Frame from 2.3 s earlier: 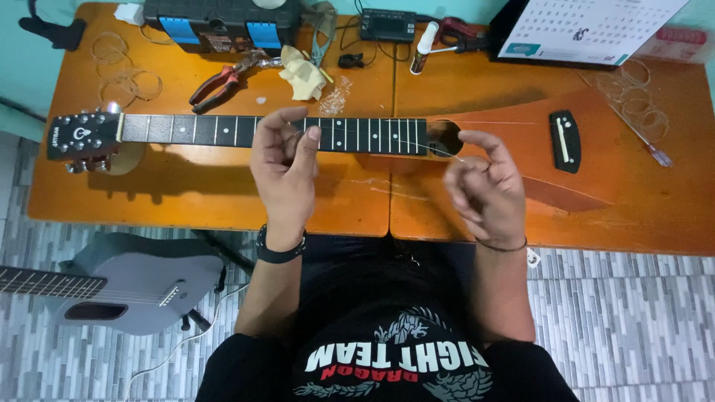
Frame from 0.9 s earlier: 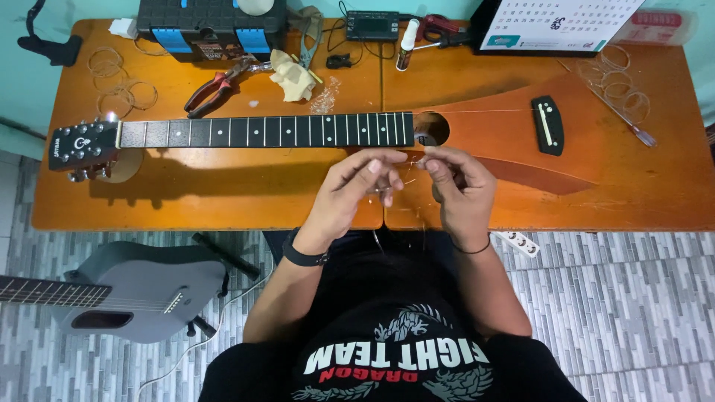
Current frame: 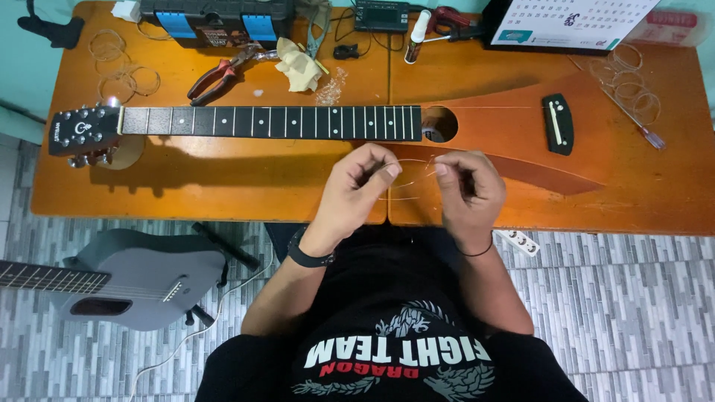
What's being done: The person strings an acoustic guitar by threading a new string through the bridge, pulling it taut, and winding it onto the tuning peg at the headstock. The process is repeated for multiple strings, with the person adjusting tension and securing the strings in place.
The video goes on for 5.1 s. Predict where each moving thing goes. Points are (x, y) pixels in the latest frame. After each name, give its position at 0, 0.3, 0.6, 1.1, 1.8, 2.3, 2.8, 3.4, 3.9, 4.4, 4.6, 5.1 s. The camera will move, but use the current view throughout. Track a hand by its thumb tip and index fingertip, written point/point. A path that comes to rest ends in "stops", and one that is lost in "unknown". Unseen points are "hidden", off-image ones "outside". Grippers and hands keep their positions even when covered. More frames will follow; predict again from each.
thin metal guitar string: (411, 173) (410, 186) (399, 221) (409, 189) (397, 205) (395, 225) (397, 228) (400, 228) (394, 225) (390, 214) (399, 158) (380, 145)
left hand: (396, 167)/(401, 166) (361, 147)/(385, 139) (402, 168)/(416, 162) (338, 156)/(371, 135) (353, 146)/(362, 123) (402, 174)/(404, 158) (402, 179)/(410, 177) (406, 180)/(411, 177) (388, 171)/(392, 178) (376, 151)/(383, 151) (375, 164)/(372, 144) (316, 132)/(326, 131)
right hand: (438, 160)/(437, 157) (440, 162)/(435, 156) (420, 178)/(416, 176) (463, 150)/(461, 147) (443, 153)/(438, 148) (427, 163)/(425, 158) (427, 170)/(425, 164) (419, 174)/(419, 166) (421, 179)/(416, 184) (401, 194)/(394, 198) (459, 164)/(456, 168) (646, 182)/(639, 192)

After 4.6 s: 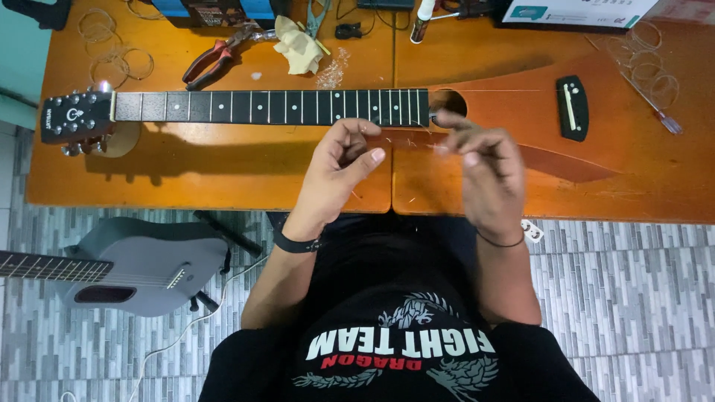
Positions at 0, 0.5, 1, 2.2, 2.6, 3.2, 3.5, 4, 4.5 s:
thin metal guitar string: (404, 145) (384, 132) (469, 130) (447, 158) (489, 157) (499, 48) (487, 47) (470, 49) (474, 57)
left hand: (379, 152)/(376, 131) (317, 118)/(328, 117) (251, 112)/(254, 115) (403, 210)/(385, 185) (408, 150)/(442, 128) (406, 21)/(401, 32) (396, 30)/(391, 38) (385, 44)/(377, 54) (404, 62)/(399, 68)
right hand: (468, 152)/(465, 157) (668, 172)/(660, 182) (671, 185)/(680, 197) (438, 168)/(448, 160) (550, 173)/(545, 164) (617, 95)/(602, 91) (599, 82)/(588, 83) (584, 94)/(579, 95) (579, 83)/(581, 87)

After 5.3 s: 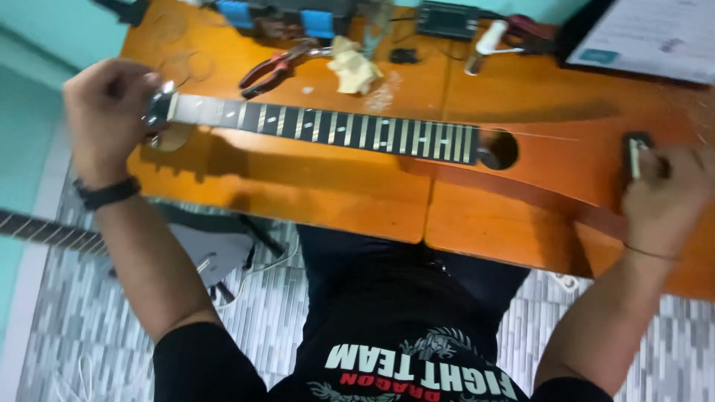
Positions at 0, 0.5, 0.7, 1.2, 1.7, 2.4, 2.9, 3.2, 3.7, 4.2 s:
thin metal guitar string: (525, 132) (518, 136) (527, 134) (537, 101) (537, 95) (550, 99) (513, 94) (491, 106) hidden hidden
left hand: (156, 80)/(153, 84) (200, 88)/(191, 91) (219, 91)/(214, 94) (230, 88)/(228, 93) (215, 78)/(211, 87) (212, 73)/(223, 70) (281, 77)/(289, 87) (336, 77)/(350, 82) (648, 153)/(677, 152) (664, 128)/(662, 125)
right hand: (650, 158)/(652, 169) (652, 167)/(643, 158) (657, 175)/(646, 159) outside outside outside (663, 141)/(645, 131) (693, 181)/(684, 162) (691, 172)/(690, 156) (703, 174)/(704, 167)

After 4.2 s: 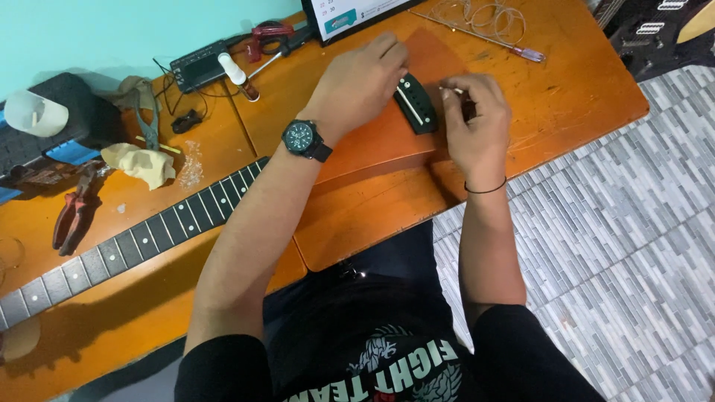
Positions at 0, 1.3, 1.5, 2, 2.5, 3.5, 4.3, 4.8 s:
thin metal guitar string: hidden (387, 60) (383, 57) (393, 59) (393, 59) (400, 69) (397, 75) (398, 81)
white bridge pin: (446, 89) (451, 82) (450, 81) (430, 88) (398, 92) (450, 67) (454, 67) (439, 77)
left hand: (401, 70)/(398, 68) (376, 49)/(376, 50) (371, 46)/(370, 45) (387, 54)/(389, 54) (388, 53)/(389, 55) (397, 64)/(392, 64) (392, 68)/(387, 70) (391, 75)/(388, 78)
right hand: (449, 90)/(445, 85) (462, 82)/(465, 76) (461, 81)/(467, 81) (447, 89)/(432, 81) (411, 90)/(409, 90) (458, 68)/(456, 62) (462, 67)/(462, 61) (449, 76)/(448, 71)

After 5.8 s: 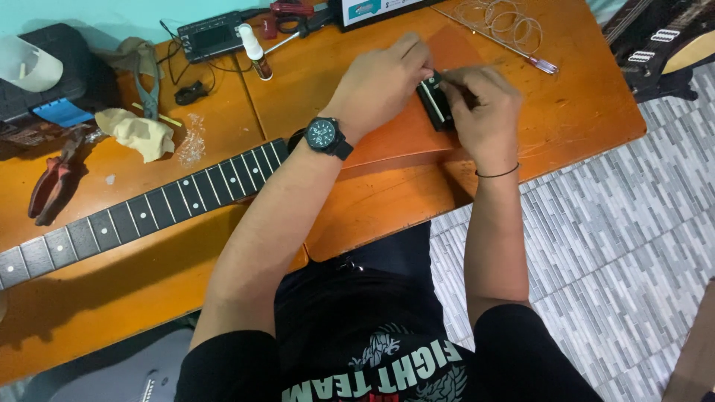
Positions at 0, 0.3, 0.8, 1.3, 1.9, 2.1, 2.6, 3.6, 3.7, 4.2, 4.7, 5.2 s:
thin metal guitar string: (431, 74) (434, 74) (434, 70) (432, 69) (394, 74) (319, 87) (37, 196) outside outside outside outside outside
left hand: (429, 69)/(420, 67) (432, 68)/(423, 66) (430, 63)/(423, 64) (427, 64)/(422, 60) (374, 67)/(374, 55) (271, 72)/(264, 68) outside outside outside outside outside outside
right hand: (446, 82)/(441, 80) (454, 84)/(438, 84) (454, 89)/(434, 80) (459, 94)/(439, 85) (426, 90)/(429, 84) (370, 90)/(363, 92) (96, 179)/(106, 177) outside outside outside outside outside

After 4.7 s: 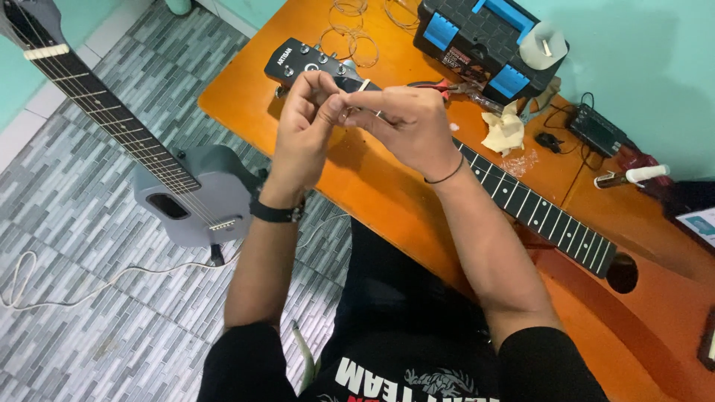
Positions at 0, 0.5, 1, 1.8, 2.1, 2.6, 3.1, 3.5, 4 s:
thin metal guitar string: (343, 99) (352, 108) (368, 111) (363, 120) (348, 125) (339, 118) (329, 61) stops
left hand: (341, 96)/(338, 95) (346, 106)/(346, 97) (371, 118)/(366, 98) (350, 120)/(364, 115) (339, 123)/(340, 104) (335, 115)/(337, 113) (301, 51)/(304, 57) (300, 56)/(305, 61) (306, 56)/(313, 62)
right hand: (345, 120)/(344, 101) (358, 126)/(354, 107) (379, 103)/(367, 102) (369, 131)/(361, 143) (358, 134)/(352, 141) (357, 132)/(345, 129) (356, 76)/(355, 81) (366, 81)/(358, 80) (366, 83)/(357, 78)

